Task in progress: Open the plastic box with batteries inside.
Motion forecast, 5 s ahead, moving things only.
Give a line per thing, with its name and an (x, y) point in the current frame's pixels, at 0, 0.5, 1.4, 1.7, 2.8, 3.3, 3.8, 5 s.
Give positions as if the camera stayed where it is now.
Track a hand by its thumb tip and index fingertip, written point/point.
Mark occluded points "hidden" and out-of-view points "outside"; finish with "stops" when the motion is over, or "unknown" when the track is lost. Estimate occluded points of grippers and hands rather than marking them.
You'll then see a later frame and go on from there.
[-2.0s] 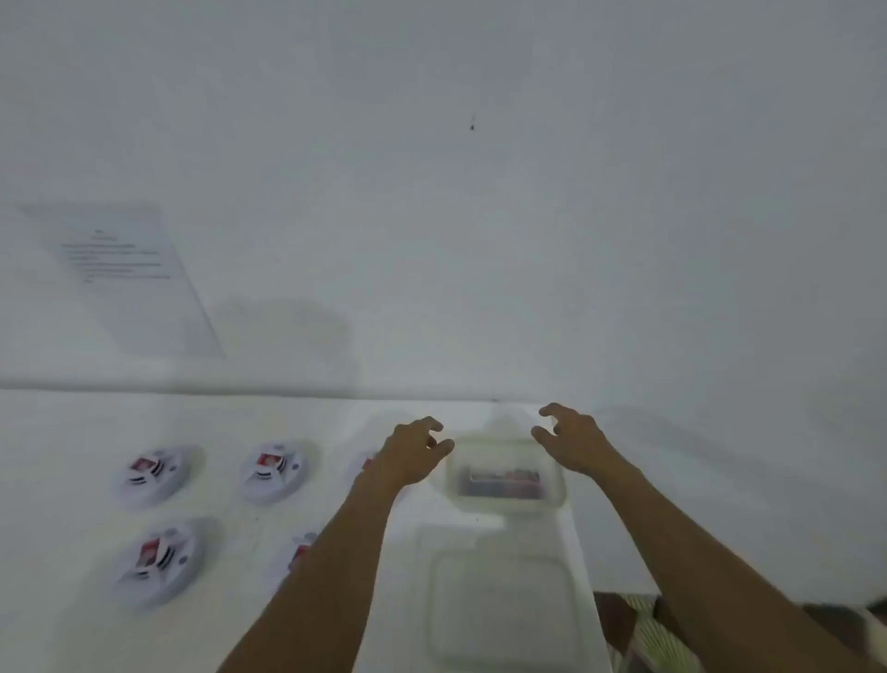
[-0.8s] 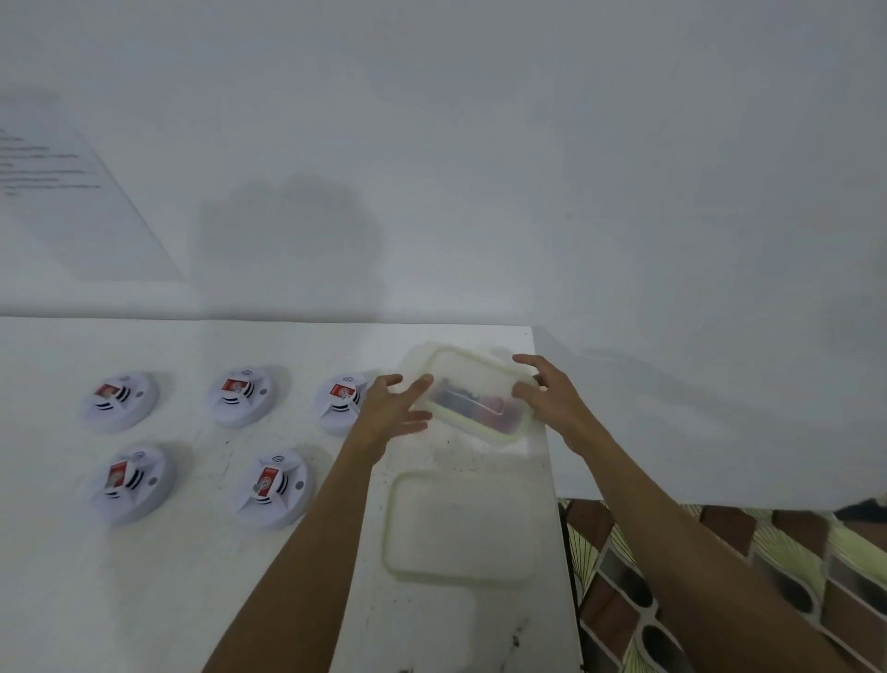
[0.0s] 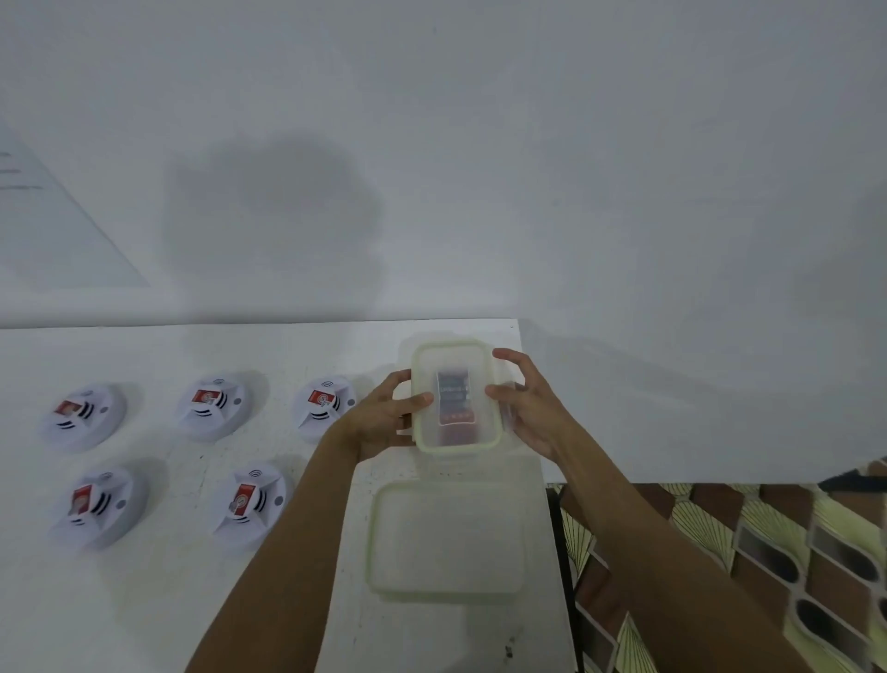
small green-rimmed clear lid: (456, 395) (454, 395) (455, 375) (454, 310) (451, 341) stops
large green-rimmed clear lid: (446, 538) (446, 538) (446, 538) (446, 538) (446, 538) (447, 544) (447, 543) (445, 559)
left hand: (434, 399)/(427, 377) (436, 390)/(412, 332) (363, 371)/(386, 352) (372, 314)/(381, 321) (390, 363)/(391, 343) (376, 537)/(380, 491) (374, 541)/(379, 509) (408, 558)/(385, 481)
right hand: (483, 393)/(487, 357) (478, 413)/(492, 355) (539, 379)/(521, 357) (537, 317)/(531, 292) (546, 355)/(534, 345) (514, 531)/(509, 490) (509, 534)/(509, 496) (482, 558)/(489, 497)

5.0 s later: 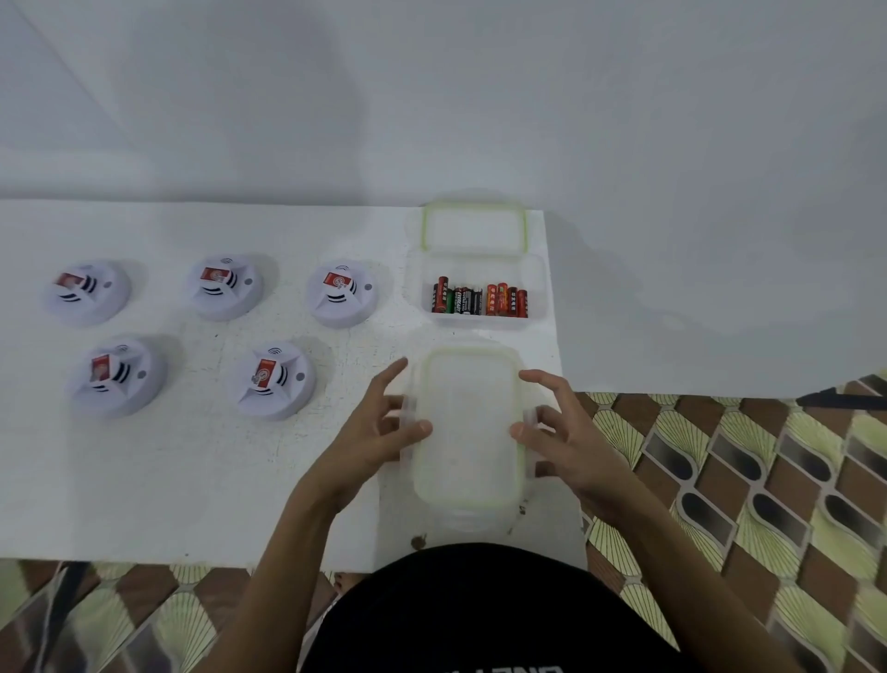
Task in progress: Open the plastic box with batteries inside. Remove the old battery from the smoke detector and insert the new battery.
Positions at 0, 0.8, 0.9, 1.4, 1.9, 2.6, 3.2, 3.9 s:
large green-rimmed clear lid: (470, 427) (461, 432) (465, 429) (480, 279) (483, 201) (468, 225) stops
white round smoke detector: (272, 379) (272, 379) (272, 379) (272, 379) (272, 379) (272, 379) (262, 379) (213, 377)
left hand: (437, 422)/(411, 356) (383, 425)/(380, 394) (372, 423)/(374, 400) (375, 278)/(374, 255) (418, 193)/(418, 181) (335, 242)/(336, 226) (280, 421)/(273, 334) (261, 431)/(240, 324)
right hand: (507, 426)/(517, 372) (542, 419)/(537, 393) (556, 421)/(545, 394) (586, 267)/(585, 224) (555, 190)/(541, 183) (464, 216)/(457, 207) (297, 368)/(298, 349) (200, 408)/(253, 335)

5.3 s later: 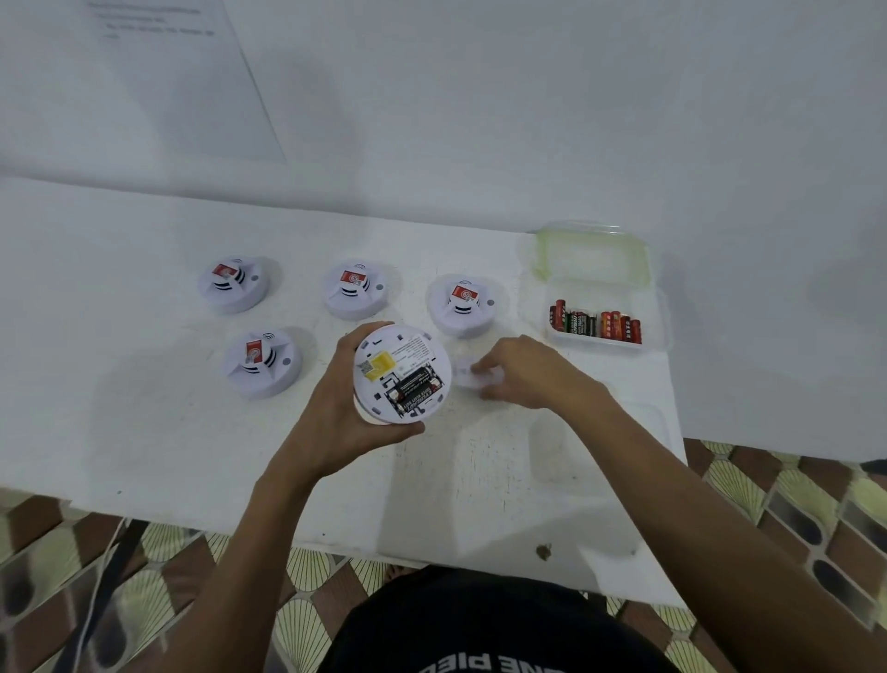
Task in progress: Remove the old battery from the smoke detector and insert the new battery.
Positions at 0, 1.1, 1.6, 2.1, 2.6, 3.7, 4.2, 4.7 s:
white round smoke detector: (402, 373) (425, 366) (443, 375) (476, 382) (516, 394) (497, 395) (493, 395) (479, 396)
white detector mounting plate: (475, 376) hidden (505, 383) stops
black AA battery: (419, 395) (443, 386) (559, 408) (541, 455) stops
black AA battery: (413, 383) (433, 374) (447, 383) (474, 390) hidden (568, 460) (552, 458) (552, 458)
left hand: (424, 426)/(392, 325) (449, 409)/(413, 320) (463, 425)/(415, 333) (485, 431)/(445, 335) (518, 424)/(495, 329) (495, 448)/(465, 346) (494, 450)/(463, 347) (485, 452)/(449, 349)
right hand: (481, 382)/(474, 362) (453, 379)/(470, 374) (561, 403)/(574, 400) (555, 426)/(551, 429) (500, 410)/(478, 411) (559, 446)/(565, 444) (592, 323)/(585, 326) (553, 318)/(564, 306)

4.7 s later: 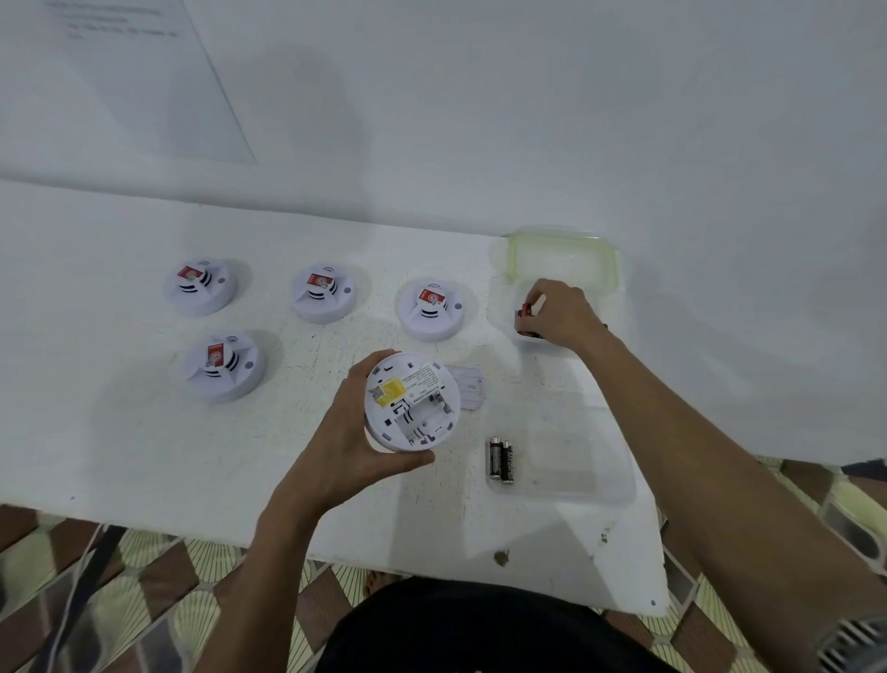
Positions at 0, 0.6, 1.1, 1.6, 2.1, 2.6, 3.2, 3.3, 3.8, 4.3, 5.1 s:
white round smoke detector: (412, 402) (417, 391) (421, 390) (422, 373) (415, 381) (410, 375) (416, 371) (410, 370) (371, 366) (343, 372) (329, 372)
white detector mounting plate: (468, 387) (468, 387) (468, 387) (468, 387) (468, 387) (468, 387) (468, 387) (468, 387) (468, 387) (438, 384) (329, 366)
red AA battery: (528, 314) (447, 381) (439, 397) (431, 383) (423, 389) (420, 383) (428, 379) (422, 378) (382, 374) (357, 379) hidden
red AA battery: (520, 322) (520, 322) (520, 322) (520, 322) (522, 321) (525, 297) (440, 392) (433, 391) (394, 386) (366, 391) hidden
left hand: (434, 457)/(401, 353) (441, 443)/(405, 345) (450, 437)/(422, 335) (446, 430)/(408, 322) (437, 434)/(398, 334) (436, 425)/(391, 328) (449, 421)/(396, 323) (445, 417)/(390, 323) (401, 415)/(345, 320) (373, 419)/(324, 327) (355, 415)/(323, 327)
right hand: (519, 322)/(531, 310) (452, 385)/(455, 367) (446, 405)/(421, 400) (459, 356)/(428, 342) (523, 325)/(530, 303) (532, 295)/(540, 287) (453, 385)/(456, 373) (446, 386)/(450, 375) (446, 352)/(442, 326) (445, 388)/(456, 360) (313, 375)/(345, 346)

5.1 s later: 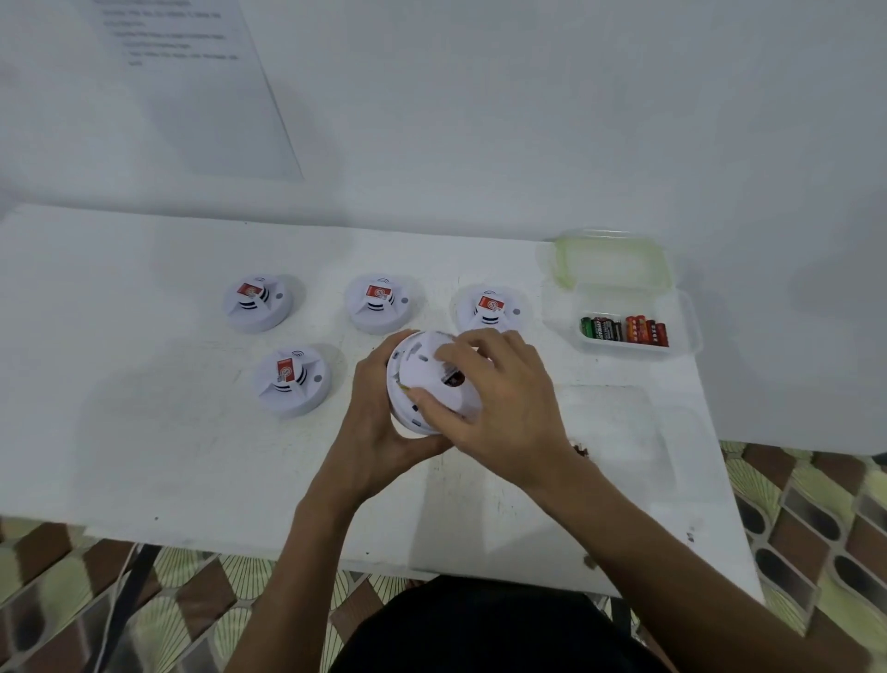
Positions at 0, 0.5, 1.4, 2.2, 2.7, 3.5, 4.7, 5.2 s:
left hand: (463, 423)/(423, 338) (450, 411)/(417, 326) (462, 404)/(417, 324) (452, 435)/(425, 340) (451, 436)/(424, 340) (454, 435)/(426, 337) (438, 430)/(417, 330) (434, 400)/(418, 324)
right hand: (419, 385)/(442, 356) (411, 394)/(422, 357) (426, 385)/(438, 327) (471, 385)/(464, 360) (473, 386)/(465, 360) (474, 385)/(467, 357) (454, 413)/(461, 340) (452, 416)/(461, 339)

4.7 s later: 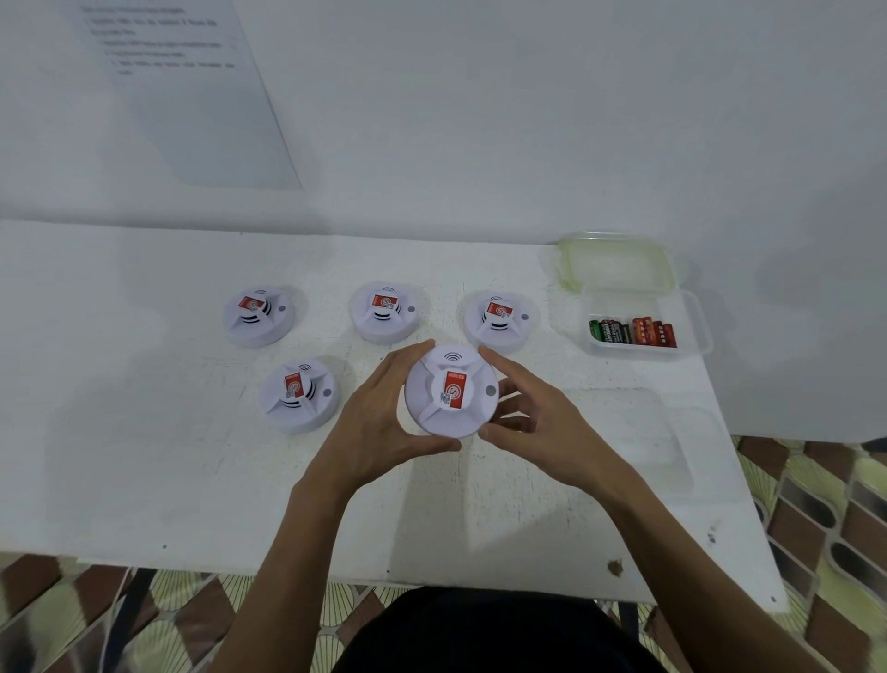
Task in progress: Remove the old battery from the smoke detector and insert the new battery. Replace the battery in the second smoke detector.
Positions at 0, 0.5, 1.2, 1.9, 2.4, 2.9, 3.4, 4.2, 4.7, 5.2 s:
white round smoke detector: (299, 393) (299, 393) (299, 393) (299, 393) (299, 393) (299, 393) (299, 393) (302, 392) (400, 374) (566, 371)
left hand: (459, 443)/(433, 341) (458, 413)/(439, 336) (442, 407)/(431, 343) (458, 441)/(433, 336) (434, 404)/(424, 339) (453, 439)/(430, 357) (460, 429)/(425, 365) (327, 434)/(297, 356) (438, 426)/(397, 327) (582, 421)/(546, 324)
right hand: (475, 425)/(478, 350) (473, 428)/(479, 349) (469, 426)/(478, 346) (466, 424)/(475, 347) (464, 423)/(474, 349) (457, 428)/(463, 370) (465, 423)/(469, 375) (346, 394)/(347, 401) (441, 369)/(437, 348) (553, 401)/(577, 329)

